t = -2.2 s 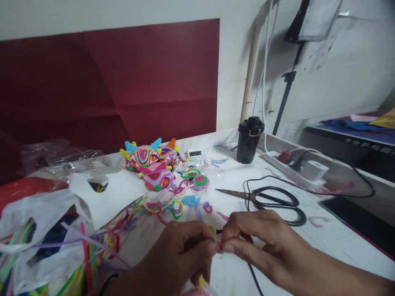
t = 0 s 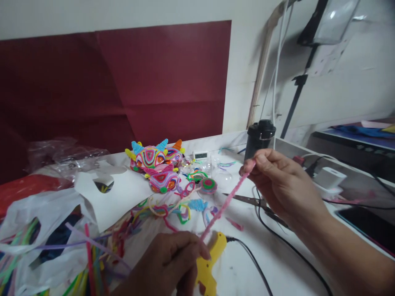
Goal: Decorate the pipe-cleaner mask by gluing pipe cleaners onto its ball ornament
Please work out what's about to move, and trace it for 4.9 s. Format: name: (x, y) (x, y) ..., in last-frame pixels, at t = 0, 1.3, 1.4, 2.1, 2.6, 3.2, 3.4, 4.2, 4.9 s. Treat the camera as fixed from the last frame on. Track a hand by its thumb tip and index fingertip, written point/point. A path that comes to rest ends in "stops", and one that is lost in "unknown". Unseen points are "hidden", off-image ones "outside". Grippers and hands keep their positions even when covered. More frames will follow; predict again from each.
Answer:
long pink pipe cleaner: (224, 206) (299, 193) (302, 199) (314, 196) (320, 199) (270, 219) (266, 218) (253, 220) (249, 210)
clear ball ornament with pink, green and blue spiral: (209, 185) (209, 185) (209, 185) (209, 185) (204, 177) (200, 171) (203, 173) (204, 188) (202, 188)
left hand: (203, 242)/(209, 262) (185, 184)/(185, 186) (186, 181)/(186, 181) (215, 196)/(212, 179) (210, 189)/(206, 167) (210, 184)/(201, 155) (207, 180)/(191, 153) (192, 176)/(198, 176) (196, 172)/(196, 178)
right hand: (252, 153)/(257, 162) (306, 116)/(316, 122) (301, 118)/(313, 123) (299, 116)/(308, 123) (278, 125)/(284, 132) (225, 171)/(225, 174) (227, 171)/(226, 174) (218, 182)/(219, 183) (217, 175)/(214, 174)

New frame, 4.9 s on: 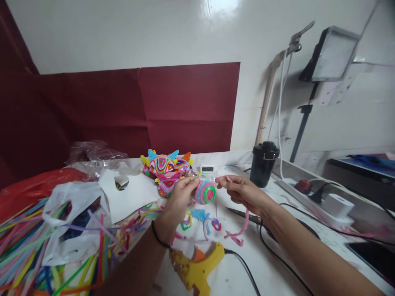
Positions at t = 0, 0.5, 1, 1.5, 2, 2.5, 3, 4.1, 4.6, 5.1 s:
long pink pipe cleaner: (246, 219) (256, 222) (258, 223) (258, 215) (267, 209) (265, 200) (231, 190) (221, 221) stops
clear ball ornament with pink, green and blue spiral: (206, 193) (213, 206) (217, 202) (214, 200) (207, 187) (178, 185) (187, 191) (179, 219) (170, 218) (171, 214)
yellow hot glue gun: (199, 268) (199, 268) (199, 268) (199, 268) (199, 268) (199, 268) (199, 268) (199, 268) (198, 278) (220, 246)
left hand: (201, 178)/(200, 185) (213, 187)/(210, 196) (219, 190)/(215, 193) (218, 193)/(208, 197) (204, 179)/(196, 184) (168, 177)/(162, 184) (184, 189)/(173, 195) (177, 220)/(170, 225) (173, 218)/(167, 225) (169, 215)/(165, 221)
right hand: (219, 184)/(218, 183) (223, 197)/(222, 196) (227, 196)/(226, 192) (226, 187)/(223, 185) (245, 169)/(237, 175) (240, 171)/(235, 175) (227, 190)/(229, 192) (215, 266)/(200, 262) (203, 282)/(188, 275) (223, 273)/(219, 247)

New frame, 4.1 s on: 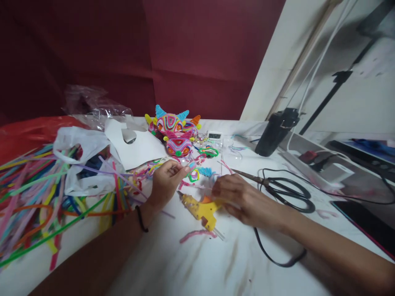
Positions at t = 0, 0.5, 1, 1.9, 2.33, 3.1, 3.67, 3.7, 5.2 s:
clear ball ornament with pink, green and blue spiral: (189, 169) (182, 167) (182, 165) (204, 192) (211, 199) stops
yellow hot glue gun: (202, 210) (202, 214) (229, 189) (259, 167) (255, 170) (255, 170) (254, 169) (254, 169) (256, 162)
left hand: (189, 168)/(182, 172) (185, 166)/(179, 172) (180, 164)/(176, 170) (208, 203)/(208, 204) (218, 217)/(215, 210) (243, 148)/(241, 153) (240, 147)/(238, 153) (241, 146)/(240, 152) (247, 154)/(248, 152)
right hand: (223, 204)/(209, 200) (210, 214)/(197, 209) (241, 202)/(234, 187) (271, 172)/(259, 162) (267, 174)/(256, 167) (273, 168)/(254, 162) (269, 166)/(260, 168) (268, 166)/(260, 168) (271, 159)/(265, 156)

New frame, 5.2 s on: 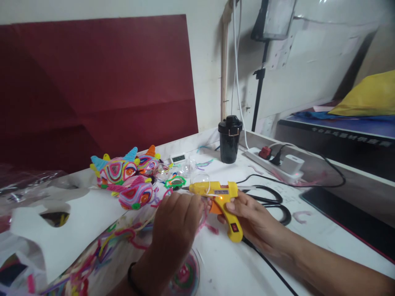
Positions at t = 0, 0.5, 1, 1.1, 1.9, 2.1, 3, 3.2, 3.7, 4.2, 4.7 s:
left hand: (200, 202)/(200, 201) (202, 196)/(204, 201) (199, 191)/(205, 190) (198, 190)/(205, 196) (202, 221)/(209, 233) (203, 209)/(208, 212) (202, 202)/(206, 211) (202, 202)/(206, 212) (202, 199)/(204, 206) (210, 198)/(211, 202) (210, 201)/(213, 211)
right hand: (225, 203)/(221, 195) (223, 211)/(219, 206) (220, 215)/(218, 203) (220, 216)/(218, 205) (224, 208)/(218, 199) (225, 207)/(224, 210) (223, 210)/(218, 205) (222, 212)/(218, 204) (222, 206)/(217, 196) (222, 208)/(218, 200) (221, 209)/(219, 201)

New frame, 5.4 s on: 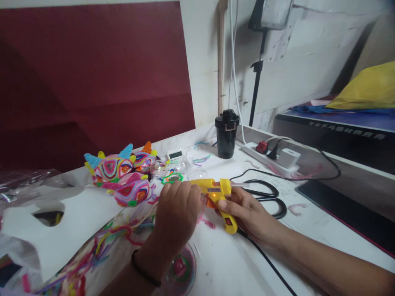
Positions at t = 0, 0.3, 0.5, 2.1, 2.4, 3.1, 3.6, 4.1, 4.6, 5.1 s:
yellow hot glue gun: (215, 193) (215, 190) (215, 187) (230, 212) (232, 212) (237, 210) (224, 176) (185, 180) (171, 182) (158, 191)
left hand: (195, 190)/(197, 199) (183, 190)/(186, 195) (182, 187)/(183, 192) (299, 158)/(302, 164) (314, 156)/(312, 164) (306, 139)/(317, 144) (193, 145)/(193, 143) (176, 198)/(180, 202) (175, 209)/(169, 201) (170, 204)/(156, 187)

